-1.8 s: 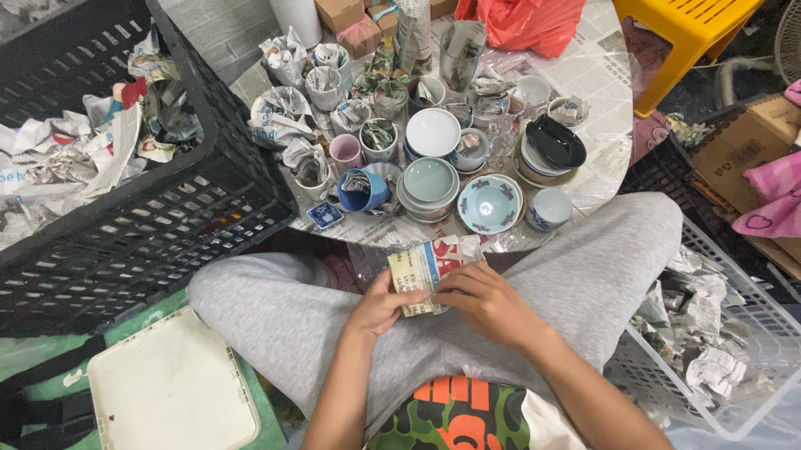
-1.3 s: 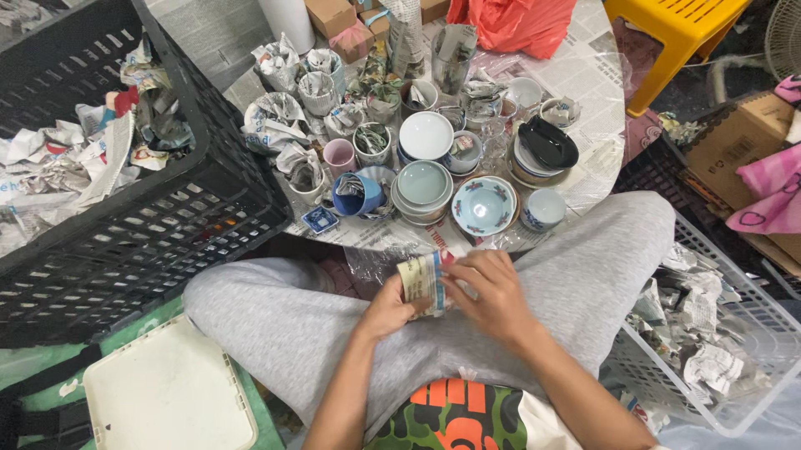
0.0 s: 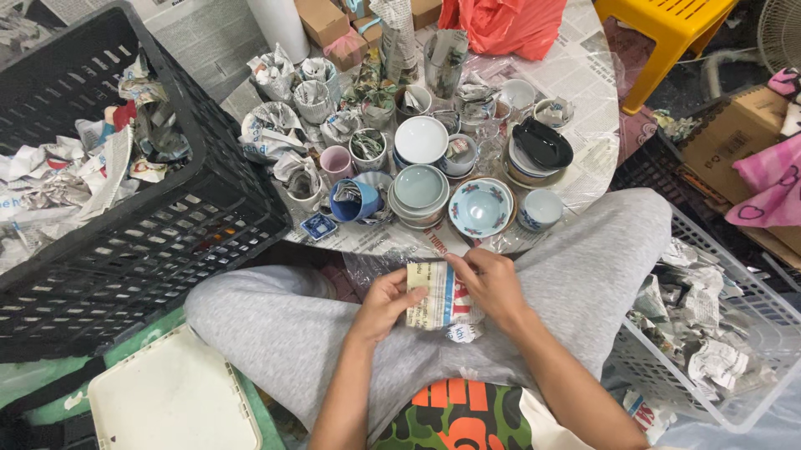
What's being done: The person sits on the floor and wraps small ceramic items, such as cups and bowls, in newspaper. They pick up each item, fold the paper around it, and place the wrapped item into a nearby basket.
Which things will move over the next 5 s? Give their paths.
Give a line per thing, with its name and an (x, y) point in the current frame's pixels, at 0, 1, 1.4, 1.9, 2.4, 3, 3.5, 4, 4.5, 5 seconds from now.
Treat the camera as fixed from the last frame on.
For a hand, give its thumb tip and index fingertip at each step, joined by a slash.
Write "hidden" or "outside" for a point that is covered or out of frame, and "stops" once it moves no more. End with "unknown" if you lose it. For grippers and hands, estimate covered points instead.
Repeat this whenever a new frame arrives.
left hand: (423, 292)/(430, 275) (419, 291)/(422, 263) (436, 304)/(441, 287) (429, 283)/(419, 258) (424, 280)/(409, 247) (409, 284)/(425, 262) (411, 279)/(419, 262) (424, 292)/(424, 263) (426, 285)/(432, 272) (436, 300)/(439, 277)
right hand: (451, 259)/(462, 267) (462, 249)/(451, 251) (442, 266)/(429, 269) (448, 255)/(437, 247) (442, 274)/(437, 260) (446, 271)/(443, 256) (442, 277)/(442, 253) (445, 267)/(450, 257) stops

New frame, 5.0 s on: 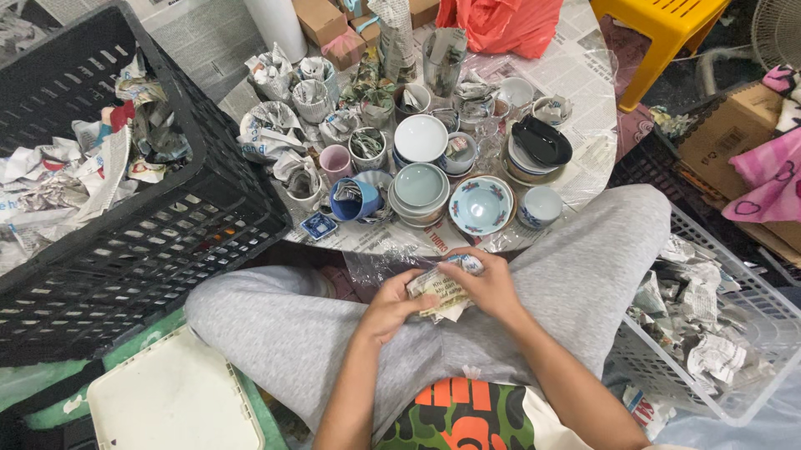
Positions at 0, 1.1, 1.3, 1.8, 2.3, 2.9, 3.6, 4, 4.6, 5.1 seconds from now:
newspaper piece with red, blue and yellow print: (443, 290) (442, 280) (444, 286) (428, 300) (419, 300) (430, 284) (418, 283) (416, 288) (430, 279) (412, 276)
left hand: (435, 300)/(437, 277) (438, 303)/(445, 288) (438, 307)/(445, 292) (403, 277)/(425, 284) (409, 277)/(424, 275) (414, 287)/(425, 269) (420, 283)/(409, 261) (404, 277)/(418, 266) (414, 282)/(419, 268) (395, 277)/(397, 266)
right hand: (443, 270)/(447, 259) (445, 271)/(439, 253) (442, 273)/(432, 258) (442, 300)/(421, 285) (423, 312)/(414, 282) (433, 294)/(427, 266) (425, 305)/(417, 278) (427, 302)/(416, 283) (428, 285)/(426, 258) (428, 273)/(422, 264)

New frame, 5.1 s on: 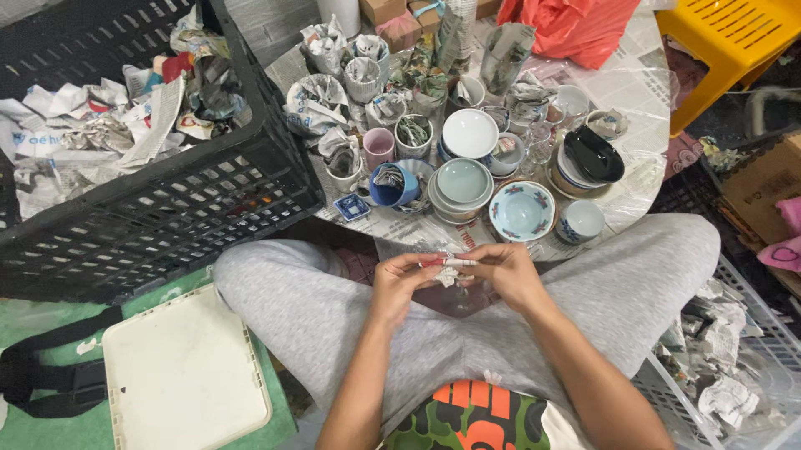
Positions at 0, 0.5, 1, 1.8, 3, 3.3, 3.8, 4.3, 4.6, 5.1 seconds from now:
newspaper piece with red, blue and yellow print: (449, 269) (423, 257) (386, 129) (375, 139) stops
newspaper sheet with blue lettering: (386, 109) (386, 109) (386, 109) (386, 109) (393, 99) (395, 96) (428, 133) (430, 254) stops
small white ceramic cup: hidden hidden hidden hidden hidden hidden (429, 136) (434, 264) stops
left hand: (433, 268)/(436, 257) (407, 259)/(405, 245) (399, 247)/(405, 235) (417, 254)/(420, 243) (419, 263)/(424, 252) (421, 262)/(425, 251) (408, 242)/(417, 238) (411, 243)/(441, 244) (423, 247)/(436, 246) (421, 247)/(433, 243)
right hand: (467, 268)/(461, 258) (439, 275)/(424, 246) (396, 127)/(388, 118) (379, 126)/(378, 117) (345, 102)/(378, 120) (363, 107)/(372, 101) (441, 174)/(437, 169) (460, 302)/(456, 298) (448, 300)/(440, 274) (442, 300)/(438, 271)

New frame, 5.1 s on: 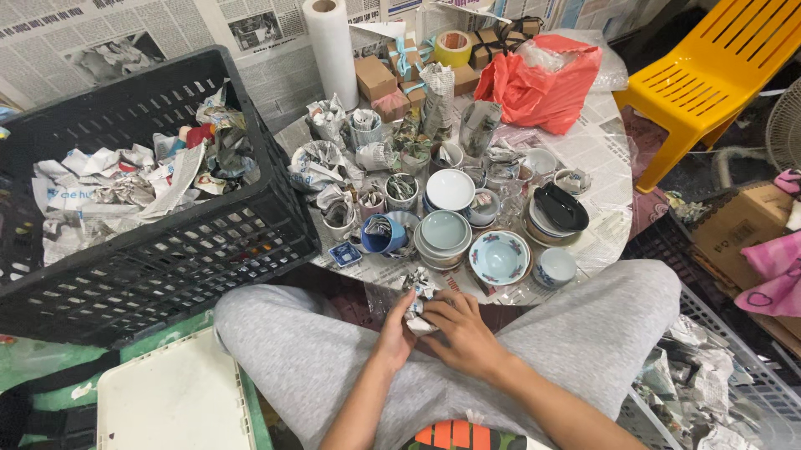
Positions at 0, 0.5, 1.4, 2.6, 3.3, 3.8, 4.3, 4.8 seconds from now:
newspaper sheet with blue lettering: (421, 301) (420, 300) (422, 297) (423, 303) (432, 310) (444, 316) (431, 301) (441, 312)
small white ceramic cup: (419, 307) (418, 305) (416, 301) (420, 307) (416, 308) (416, 309) (424, 306) (438, 314)
left hand: (408, 293)/(421, 290) (393, 286)/(419, 286) (393, 290)/(424, 286) (403, 294)/(417, 283) (387, 289)/(418, 283) (392, 292)/(417, 291) (402, 293)/(421, 287) (416, 299)/(431, 290)
right hand: (427, 343)/(423, 315) (429, 338)/(428, 307) (464, 300)/(466, 280) (446, 323)/(444, 307) (466, 287)/(460, 290) (472, 290)/(462, 288) (447, 320)/(449, 306) (446, 311)/(450, 283)

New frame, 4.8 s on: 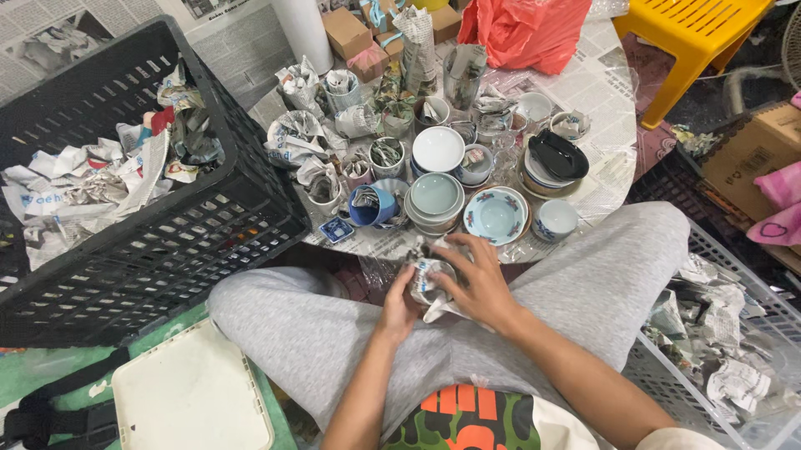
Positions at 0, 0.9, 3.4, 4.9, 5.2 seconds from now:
newspaper sheet with blue lettering: (432, 281) (438, 275) (457, 278) (422, 293) (430, 291)

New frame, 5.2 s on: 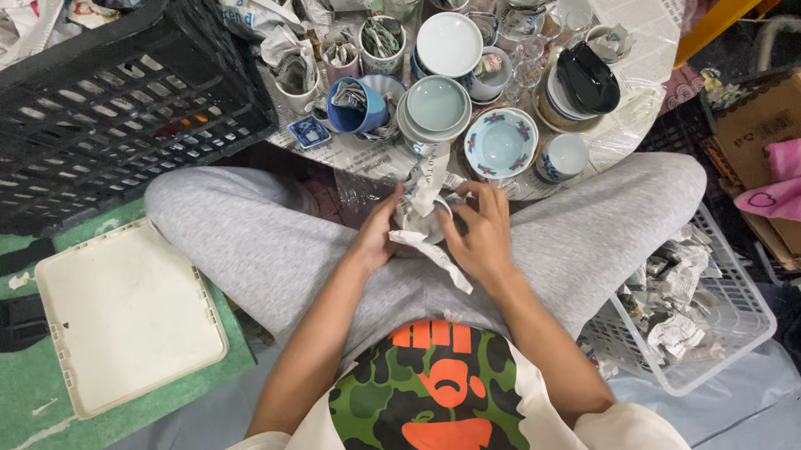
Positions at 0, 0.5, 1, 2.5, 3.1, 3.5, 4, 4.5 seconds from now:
newspaper sheet with blue lettering: (421, 219) (431, 210) (426, 214) (430, 227) (427, 226) (433, 219) stops
small white ceramic cup: (432, 217) (460, 206) (486, 185) (438, 89) (446, 86) stops
left hand: (396, 187)/(422, 190) (401, 193)/(416, 180) (388, 190)/(399, 175) (412, 203)/(404, 184) (404, 201)/(414, 197) (409, 201)/(414, 185) (422, 209)/(415, 186) (406, 195)/(414, 183)
right hand: (439, 215)/(448, 206) (472, 201)/(482, 203) (508, 177)/(518, 187) (455, 76)/(481, 97) (456, 211)/(465, 176) (459, 213)/(462, 187) (464, 203)/(481, 173) (457, 218)/(458, 197)

